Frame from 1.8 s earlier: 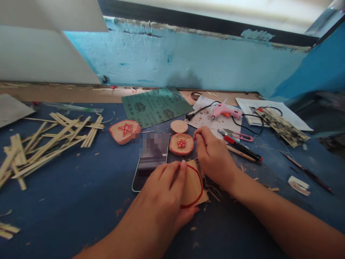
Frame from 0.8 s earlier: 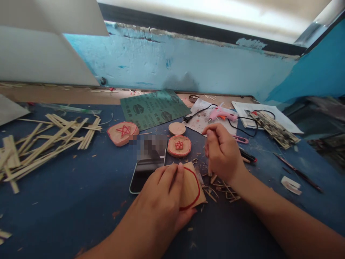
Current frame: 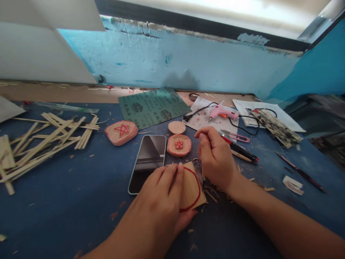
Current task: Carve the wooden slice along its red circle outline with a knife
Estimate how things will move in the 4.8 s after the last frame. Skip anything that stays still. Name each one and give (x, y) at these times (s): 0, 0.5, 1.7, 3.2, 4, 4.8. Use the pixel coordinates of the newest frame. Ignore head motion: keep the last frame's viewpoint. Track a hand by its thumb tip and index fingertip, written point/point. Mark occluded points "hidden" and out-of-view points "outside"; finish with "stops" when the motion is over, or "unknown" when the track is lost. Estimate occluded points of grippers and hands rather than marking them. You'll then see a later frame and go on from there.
small carving knife: (203, 168) (204, 171) (199, 171) (226, 207) (224, 209) (223, 207)
left hand: (183, 203)/(186, 168) (185, 205)/(186, 170) (191, 211)/(189, 172) (192, 208)/(182, 165) (191, 201)/(183, 163) (195, 208)/(182, 165)
right hand: (200, 137)/(195, 139) (201, 138)/(196, 140) (195, 144)/(190, 144) (244, 224)/(220, 199) (235, 230)/(217, 202) (234, 226)/(216, 199)

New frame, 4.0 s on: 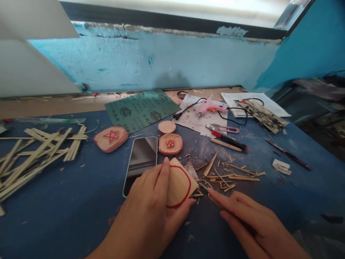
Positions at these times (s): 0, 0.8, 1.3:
left hand: (186, 195)/(174, 161) (188, 201)/(172, 162) (176, 208)/(172, 160)
right hand: (227, 215)/(209, 193) (227, 212)/(207, 190) (232, 210)/(209, 191)

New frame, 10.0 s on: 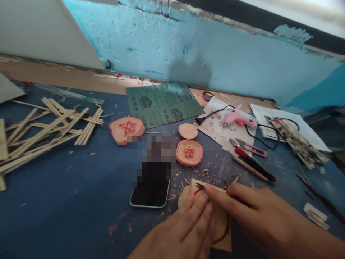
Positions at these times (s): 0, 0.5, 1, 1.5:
left hand: (198, 231)/(214, 214) (198, 240)/(216, 220) (210, 251)/(217, 228) (201, 242)/(215, 217)
right hand: (235, 208)/(208, 190) (227, 208)/(204, 190) (243, 206)/(208, 192) (238, 211)/(207, 195)

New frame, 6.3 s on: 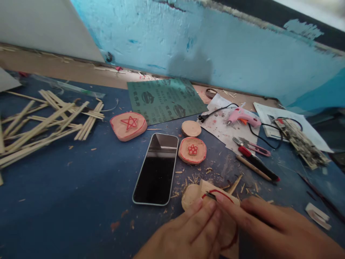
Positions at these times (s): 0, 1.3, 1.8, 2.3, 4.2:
small carving knife: (220, 201) (227, 191) (226, 193) (218, 190) (226, 195)
left hand: (210, 244)/(222, 215) (213, 246)/(221, 228) unknown
right hand: (251, 224)/(216, 199) (247, 202)/(219, 192) (258, 207)/(221, 200) (237, 208)/(213, 188) (254, 210)/(221, 202)

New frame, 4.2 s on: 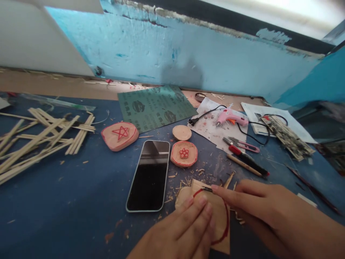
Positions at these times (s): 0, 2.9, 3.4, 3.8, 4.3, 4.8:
small carving knife: (217, 194) (215, 189) (212, 184) (218, 194) (212, 192) (214, 176)
right hand: (242, 206)/(212, 202) (237, 199)/(209, 189) (232, 195)/(204, 184) (248, 208)/(211, 203) (233, 209)/(206, 191) (220, 182)/(201, 168)

